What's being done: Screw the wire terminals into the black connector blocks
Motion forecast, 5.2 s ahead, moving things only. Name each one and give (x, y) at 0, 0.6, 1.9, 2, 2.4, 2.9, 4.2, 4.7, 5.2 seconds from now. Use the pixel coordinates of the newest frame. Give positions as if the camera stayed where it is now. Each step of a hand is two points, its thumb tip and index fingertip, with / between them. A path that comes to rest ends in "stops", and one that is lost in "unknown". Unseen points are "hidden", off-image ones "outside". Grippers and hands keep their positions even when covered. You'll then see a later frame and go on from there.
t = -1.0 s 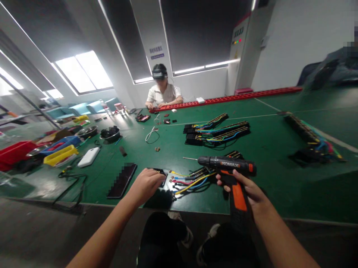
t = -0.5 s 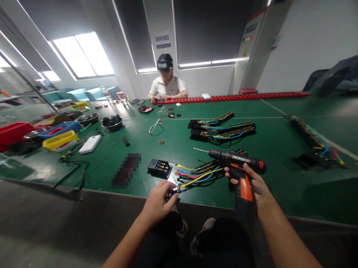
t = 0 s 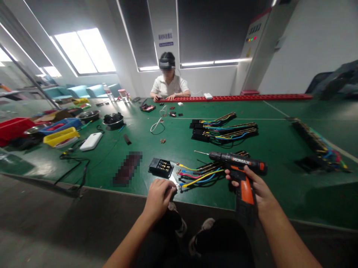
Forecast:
left hand: (175, 188)/(175, 190) (175, 184)/(175, 184) (175, 181)/(182, 182) (175, 182)/(182, 183) (178, 182)/(182, 185) stops

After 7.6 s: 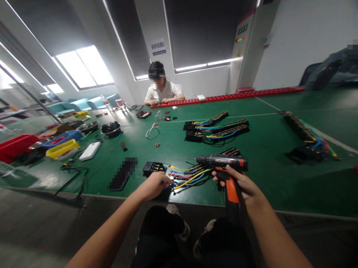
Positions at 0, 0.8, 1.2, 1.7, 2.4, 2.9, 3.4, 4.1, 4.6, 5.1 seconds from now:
left hand: (167, 184)/(174, 185) (167, 187)/(174, 188) (167, 188)/(173, 187) (167, 189)/(172, 188) (167, 188)/(171, 189) (166, 188)/(170, 189) (165, 184)/(169, 184) (169, 185)/(170, 184) (175, 201)/(174, 182) (179, 201)/(173, 184)

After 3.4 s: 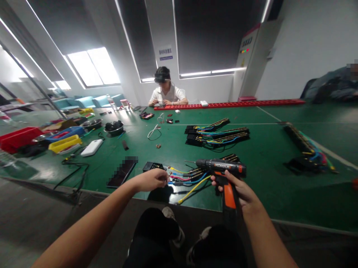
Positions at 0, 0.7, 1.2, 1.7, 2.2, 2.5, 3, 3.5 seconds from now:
black connector block: (160, 194) (160, 194) (164, 191) (166, 192) (166, 190) (165, 194) stops
left hand: (164, 185)/(168, 185) (168, 186)/(169, 185) (173, 202)/(172, 184) (177, 203)/(171, 185) (174, 196)/(171, 180) (173, 196)/(169, 188) (173, 194)/(171, 196) (173, 197)/(170, 193)

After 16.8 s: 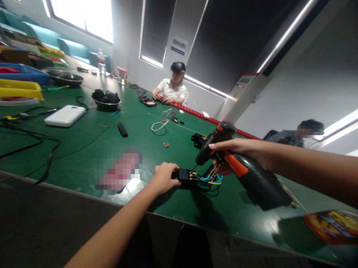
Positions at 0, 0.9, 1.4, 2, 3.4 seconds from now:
black and orange cordless drill: (227, 150) (230, 152) (233, 153) (235, 155) (234, 158)
right hand: (208, 147)/(210, 154) (212, 151)/(214, 156) (218, 154)/(216, 155) (222, 154)/(219, 154) (226, 164)/(220, 165)

